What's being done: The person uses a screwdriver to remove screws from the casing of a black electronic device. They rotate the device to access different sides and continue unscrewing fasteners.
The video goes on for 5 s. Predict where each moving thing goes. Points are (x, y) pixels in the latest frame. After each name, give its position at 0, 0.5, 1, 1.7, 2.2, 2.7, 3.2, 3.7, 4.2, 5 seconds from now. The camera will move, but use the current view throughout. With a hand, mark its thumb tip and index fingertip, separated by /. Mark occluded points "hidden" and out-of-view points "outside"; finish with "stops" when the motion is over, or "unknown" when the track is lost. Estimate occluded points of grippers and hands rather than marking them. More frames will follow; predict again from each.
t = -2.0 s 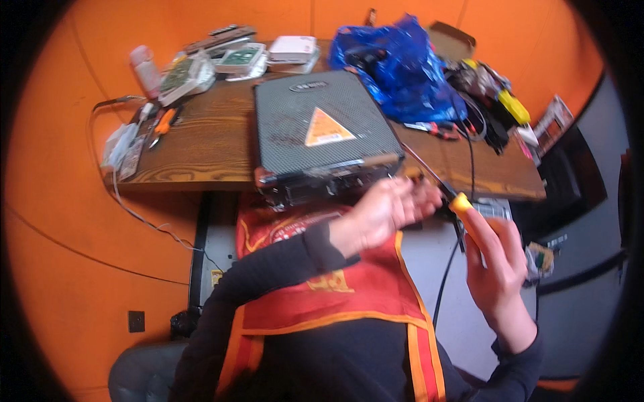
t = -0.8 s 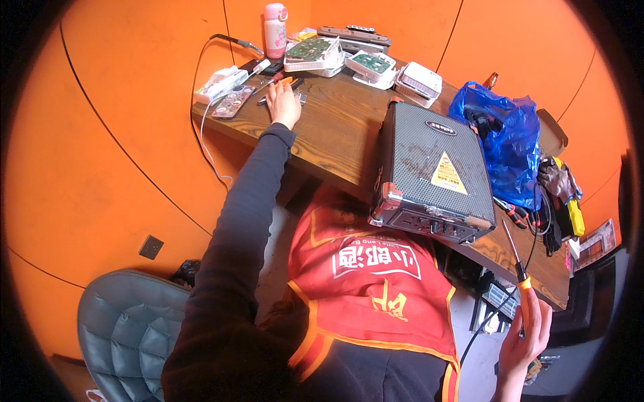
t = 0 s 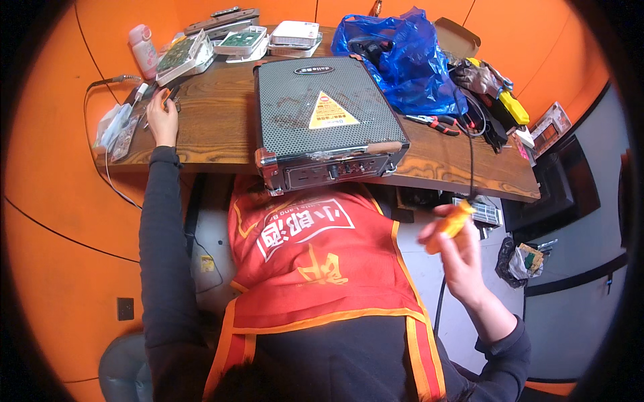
yellow-handled screwdriver: (458, 216) (494, 202) (395, 254) (375, 228) (375, 235) (379, 227) (386, 224) (387, 222) (406, 198) (406, 198)
left hand: (168, 100)/(166, 90) (192, 140)/(185, 119) (373, 220)/(380, 211) (379, 199)/(386, 206) (378, 203)/(381, 218) (385, 202)/(383, 204) (391, 200)/(389, 203) (393, 197)/(392, 202) (405, 171)/(406, 180) (403, 179)/(399, 192)
right hand: (440, 234)/(436, 211) (482, 218)/(479, 206) (394, 264)/(391, 250) (376, 254)/(373, 242) (373, 268)/(370, 249) (379, 260)/(370, 247) (386, 255)/(378, 241) (387, 254)/(378, 239) (413, 220)/(406, 214) (410, 219)/(408, 209)

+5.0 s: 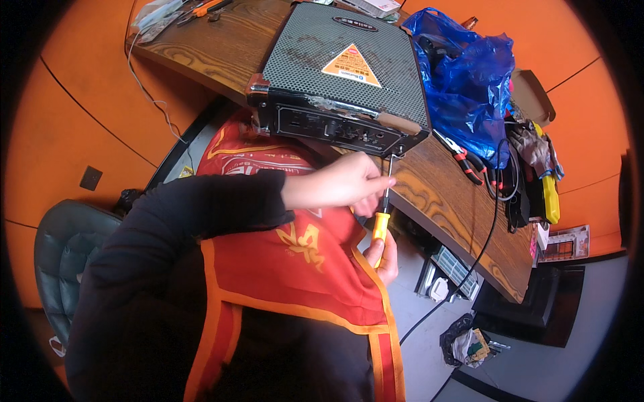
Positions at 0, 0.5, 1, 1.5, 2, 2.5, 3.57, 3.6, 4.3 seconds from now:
yellow-handled screwdriver: (382, 213) (384, 212) (389, 215) (398, 216) (393, 216) (394, 211) stops
left hand: (390, 190)/(378, 202) (375, 132)/(398, 108) (396, 212)/(391, 215) (399, 206)/(399, 215) (399, 203)/(401, 214) (398, 201)/(399, 213) (402, 200)/(405, 208) stops
right hand: (375, 238)/(380, 226) (370, 233)/(390, 222) (374, 235)/(398, 223) (391, 247)/(412, 234) (386, 249)/(402, 235) (383, 243)/(401, 229) (387, 238)/(405, 226) (388, 238)/(405, 226) (394, 236)/(407, 232)

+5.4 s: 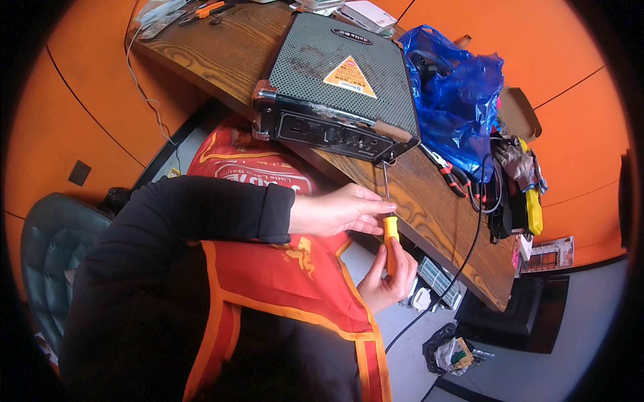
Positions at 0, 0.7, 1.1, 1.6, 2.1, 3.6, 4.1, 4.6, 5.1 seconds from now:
yellow-handled screwdriver: (390, 221) (391, 220) (389, 221) (363, 236) (333, 127) (333, 121) (336, 120) (364, 190) hidden
metal corner protector: (387, 162) (387, 162) (387, 162) (387, 162) (390, 161) (390, 165) (391, 171) (388, 188) (298, 150)
left hand: (389, 203)/(394, 214) (391, 201)/(394, 211) (390, 203)/(395, 213) (380, 228)/(377, 237) (315, 136)/(331, 108) (311, 129)/(330, 103) (311, 129)/(330, 102) (344, 206)/(360, 177) (306, 184)/(312, 168)
right hand: (386, 248)/(401, 238) (386, 247)/(401, 238) (387, 246)/(397, 239) (401, 217)/(419, 206) (378, 164)/(396, 157) (381, 172)/(395, 164) (389, 179)/(398, 173) (389, 206)/(396, 200) (360, 218)/(375, 196)

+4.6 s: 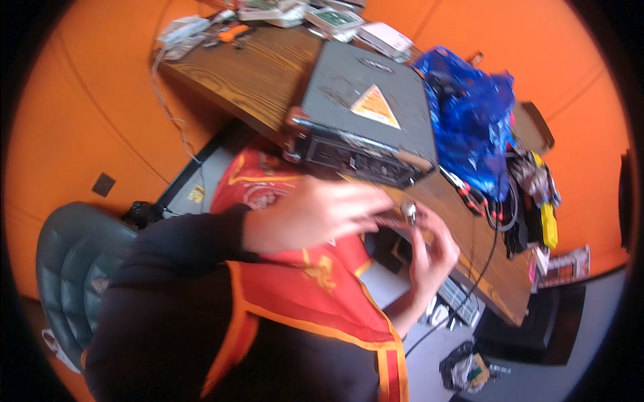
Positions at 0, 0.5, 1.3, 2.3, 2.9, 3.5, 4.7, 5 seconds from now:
yellow-handled screwdriver: (387, 213) hidden hidden (324, 150) (370, 231) (364, 239) (368, 240) (370, 241)
metal corner protector: (410, 211) (347, 183) (225, 47) stops
left hand: (369, 229)/(384, 202) (336, 208)/(342, 195) (224, 48)/(223, 45) (312, 175)/(334, 162) (375, 216)/(387, 237) (369, 217)/(377, 244) (373, 223)/(379, 246) (374, 222)/(382, 244)
right hand: (410, 227)/(417, 221) (384, 239)/(398, 219) unknown

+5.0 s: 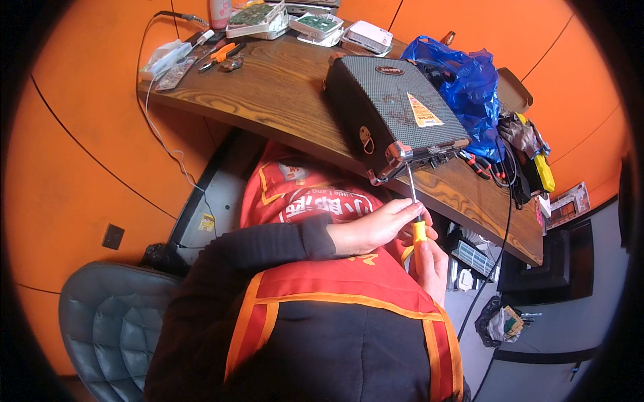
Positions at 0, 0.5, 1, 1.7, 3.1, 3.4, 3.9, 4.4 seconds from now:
yellow-handled screwdriver: (419, 221) (417, 221) (431, 216) (433, 211) (436, 210) (439, 209) (425, 222) (404, 254)
left hand: (419, 205)/(429, 221) (418, 204)/(428, 221) (418, 198)/(431, 204) (421, 183)/(429, 191) (392, 163)/(402, 142) stops
right hand: (424, 241)/(409, 237) (421, 240)/(408, 241) (431, 241)/(441, 221) (439, 239)/(454, 225) (444, 233)/(466, 228) (447, 234)/(457, 226) (447, 230)/(458, 216) (403, 266)/(408, 255)

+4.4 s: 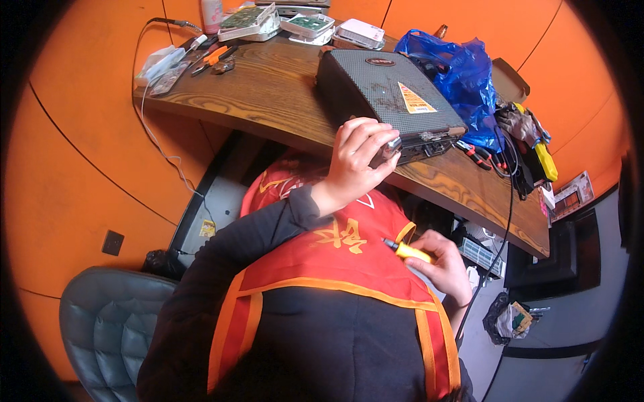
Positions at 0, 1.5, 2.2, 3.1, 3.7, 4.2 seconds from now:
yellow-handled screwdriver: (404, 250) (428, 207) stops
right hand: (404, 262)/(409, 251) (431, 221)/(440, 206) (434, 229)/(452, 207) (438, 232)/(453, 215) (440, 232)/(461, 216) (440, 235)/(464, 214)

